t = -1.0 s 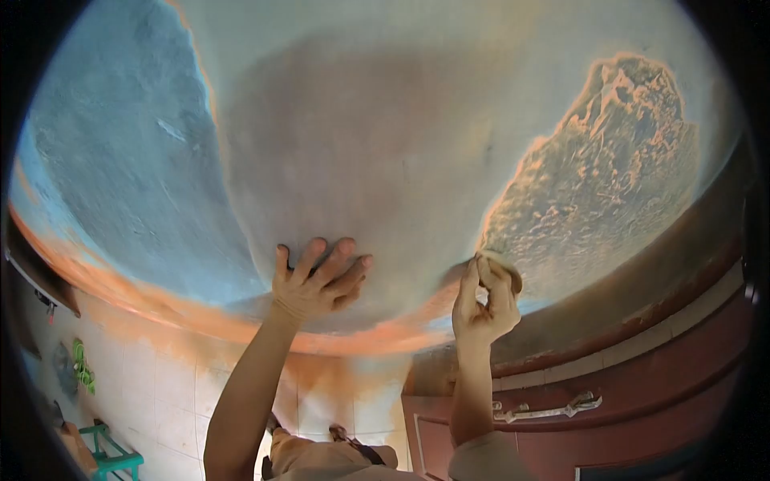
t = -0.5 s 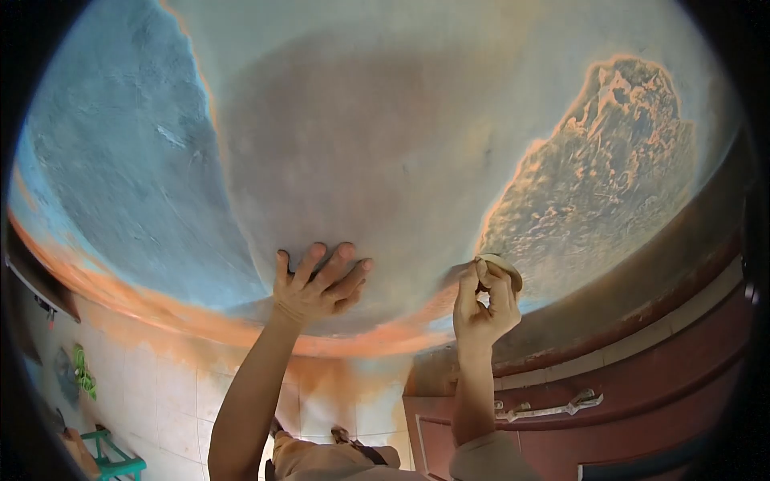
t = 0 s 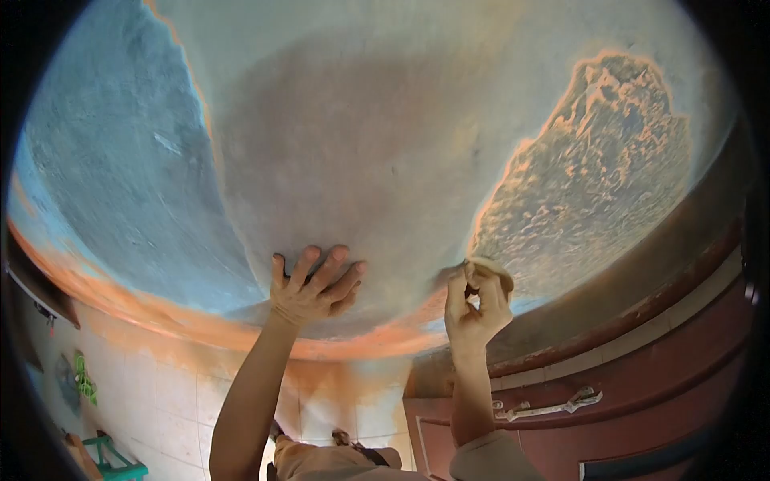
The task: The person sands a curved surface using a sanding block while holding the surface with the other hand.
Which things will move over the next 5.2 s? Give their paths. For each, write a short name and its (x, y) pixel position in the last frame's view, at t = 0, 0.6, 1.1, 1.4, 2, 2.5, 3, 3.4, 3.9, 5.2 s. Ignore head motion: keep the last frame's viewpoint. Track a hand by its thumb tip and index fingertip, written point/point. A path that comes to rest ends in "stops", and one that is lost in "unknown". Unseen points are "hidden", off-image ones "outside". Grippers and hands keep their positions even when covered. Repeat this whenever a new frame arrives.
tan sanding block: (494, 272) (496, 277) (509, 249) (513, 223) (536, 210) (537, 199) (552, 186) (564, 171) (578, 159) (614, 67)
left hand: (350, 282)/(364, 262) (361, 287)/(371, 265) (348, 281)/(358, 259) (342, 279)/(353, 258) (354, 283)/(365, 263) (356, 284)/(362, 260) (353, 283)/(364, 261) (353, 284)/(364, 262) (353, 285)/(365, 263) (331, 292)/(339, 262)
right hand: (466, 274)/(469, 284) (470, 264)/(472, 270) (474, 248)/(477, 262) (472, 228)/(477, 231) (488, 202)/(497, 203) (496, 190)/(498, 191) (511, 173)/(515, 174) (529, 161)/(537, 157) (547, 158)/(556, 147) (581, 58)/(602, 49)

